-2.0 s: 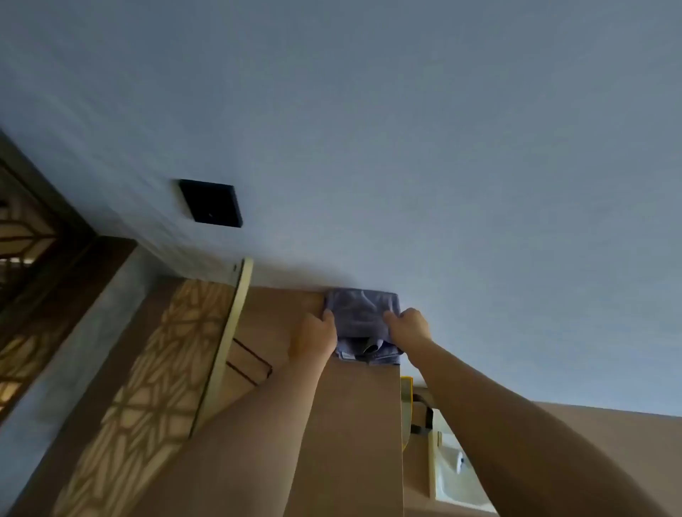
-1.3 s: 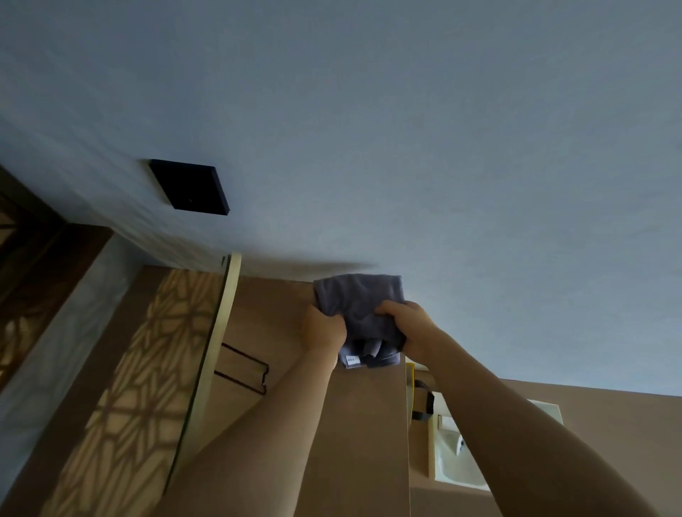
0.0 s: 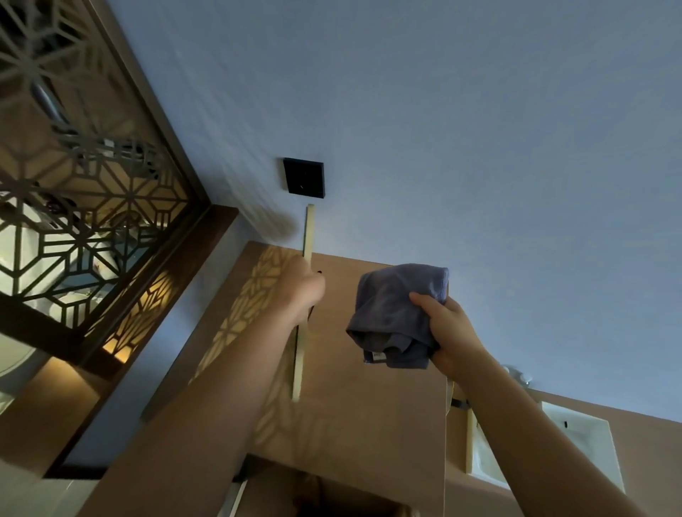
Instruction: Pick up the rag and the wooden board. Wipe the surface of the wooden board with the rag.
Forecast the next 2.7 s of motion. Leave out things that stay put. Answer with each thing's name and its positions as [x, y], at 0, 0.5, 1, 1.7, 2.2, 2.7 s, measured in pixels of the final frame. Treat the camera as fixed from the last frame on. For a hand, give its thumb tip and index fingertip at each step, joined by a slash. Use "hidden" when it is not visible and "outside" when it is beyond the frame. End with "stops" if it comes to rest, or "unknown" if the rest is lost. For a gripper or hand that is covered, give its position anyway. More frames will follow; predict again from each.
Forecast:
purple-gray cloth rag: [396, 314] [333, 325] [299, 352] [293, 357] [262, 353] [339, 344]
cloud-shaped wooden board with wire stand: [304, 304] [296, 296] [295, 311] [293, 315] [296, 317] [293, 322]
left hand: [308, 280]/[309, 272] [290, 301]/[290, 290] [258, 302]/[288, 305] [256, 312]/[281, 308] [253, 324]/[274, 323] [249, 315]/[269, 311]
right hand: [410, 294]/[408, 290] [324, 306]/[329, 302] [291, 341]/[305, 331] [289, 346]/[304, 336] [260, 342]/[272, 330] [337, 325]/[350, 320]

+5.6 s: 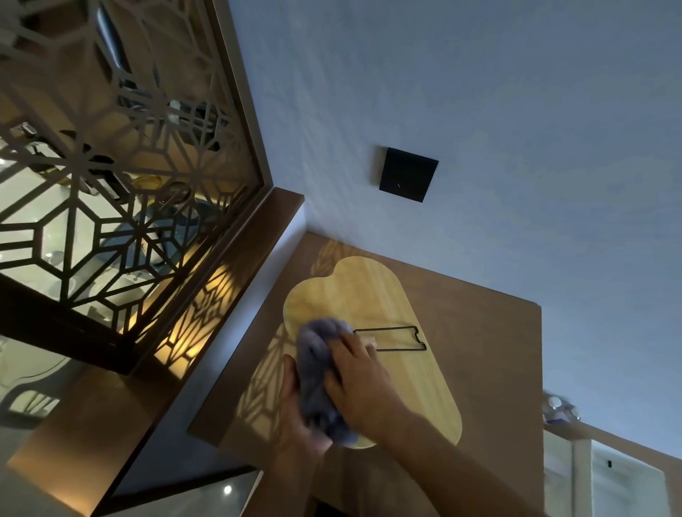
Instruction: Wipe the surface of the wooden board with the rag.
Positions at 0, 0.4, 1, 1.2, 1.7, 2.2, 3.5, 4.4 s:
purple-gray cloth rag: [319, 376] [329, 360] [381, 441] [337, 287] [408, 302] [337, 280] [376, 326] [350, 346]
right hand: [326, 365]/[324, 335] [338, 345]/[333, 322] [387, 429]/[376, 414] [342, 273]/[337, 261] [414, 297]/[415, 281] [343, 277]/[340, 261] [392, 320]/[381, 300] [359, 339]/[347, 314]

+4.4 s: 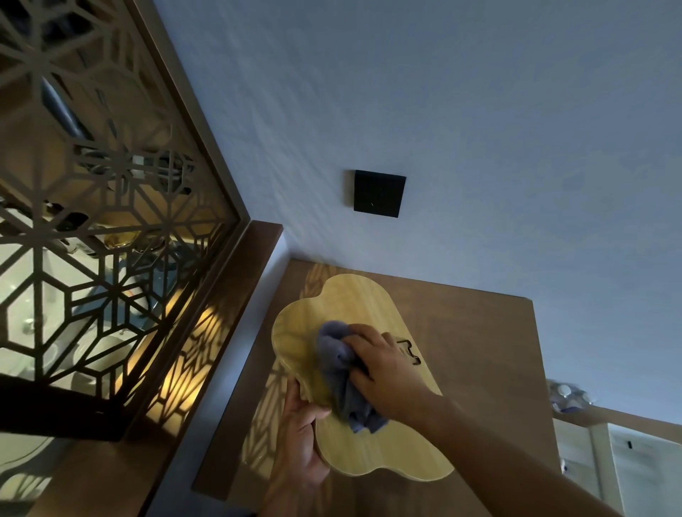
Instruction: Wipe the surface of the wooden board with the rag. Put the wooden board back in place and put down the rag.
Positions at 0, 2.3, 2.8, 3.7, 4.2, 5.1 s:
purple-gray cloth rag: [345, 375] [479, 389] [446, 388] [446, 383] [436, 386] [550, 379]
cloud-shaped wooden board with wire stand: [359, 376] [370, 355] [376, 348] [367, 337] [367, 334] [346, 340]
left hand: [334, 412]/[322, 362] [362, 354]/[349, 287] [382, 349]/[367, 283] [393, 335]/[383, 276] [387, 336]/[380, 277] [537, 345]/[512, 345]
right hand: [353, 366]/[338, 342] [473, 335]/[464, 341] [397, 348]/[399, 323] [394, 335]/[394, 327] [391, 337]/[383, 327] [591, 292]/[522, 323]

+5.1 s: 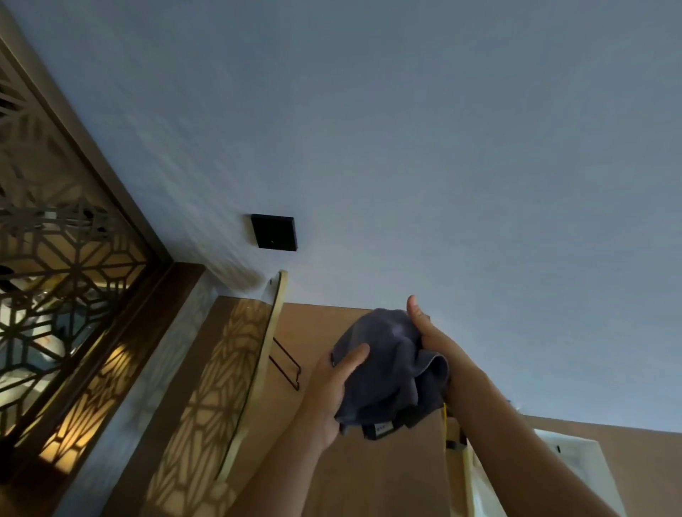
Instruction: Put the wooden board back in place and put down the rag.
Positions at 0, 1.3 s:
purple-gray cloth rag: [389, 371] [394, 340]
left hand: [369, 342]/[371, 348] [375, 325]/[371, 316]
right hand: [408, 297]/[374, 329] [415, 332]/[424, 324]

